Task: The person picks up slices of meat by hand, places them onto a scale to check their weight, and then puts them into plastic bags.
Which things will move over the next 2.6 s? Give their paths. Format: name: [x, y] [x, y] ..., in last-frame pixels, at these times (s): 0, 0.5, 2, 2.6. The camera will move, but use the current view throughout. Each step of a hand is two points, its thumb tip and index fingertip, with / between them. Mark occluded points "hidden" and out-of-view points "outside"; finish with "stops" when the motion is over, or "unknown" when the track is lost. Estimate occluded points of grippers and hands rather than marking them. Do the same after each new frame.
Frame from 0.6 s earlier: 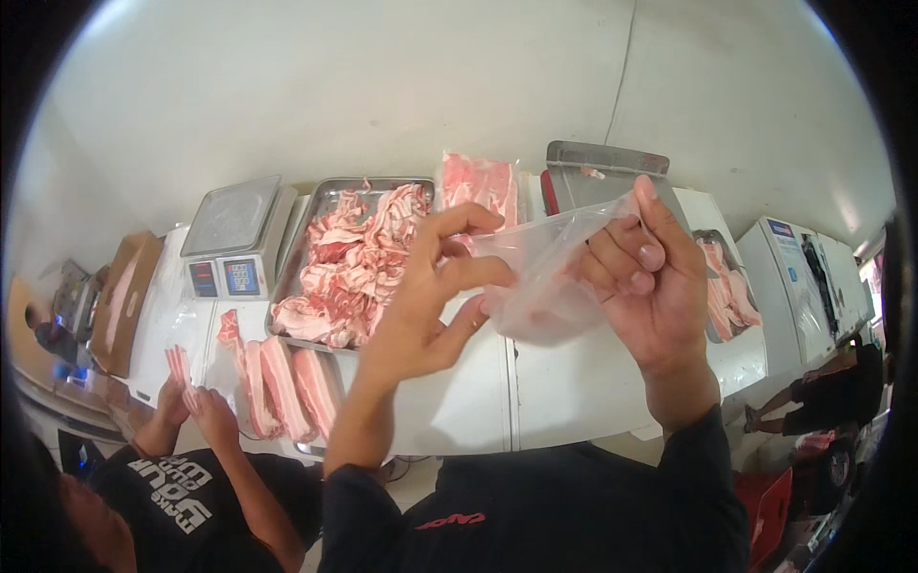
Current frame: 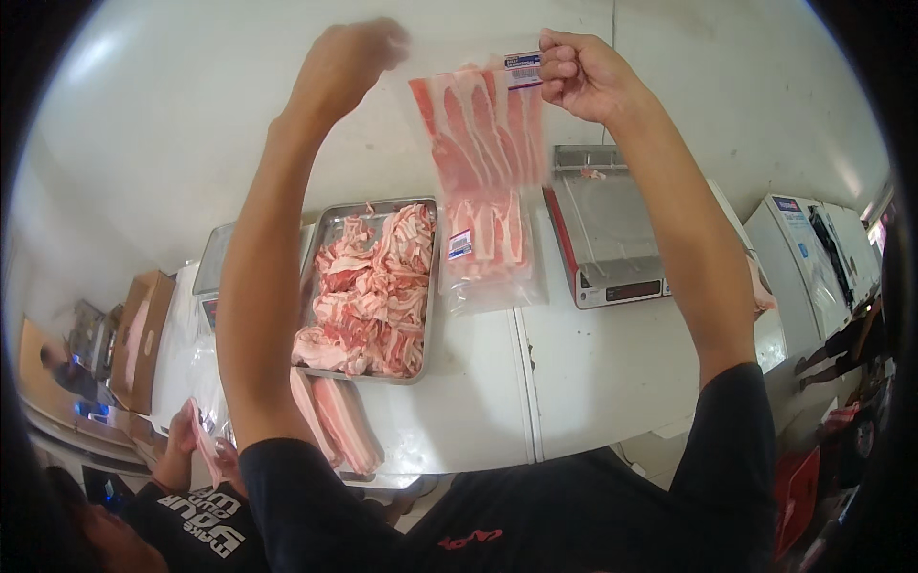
clear plastic bag of sliced pork: [480, 122] [493, 209] [542, 422] hidden
left hand: [398, 57]/[401, 46] [435, 270]/[446, 263] outside outside
right hand: [543, 37]/[551, 50] [547, 253]/[564, 261] [565, 539]/[554, 533] outside

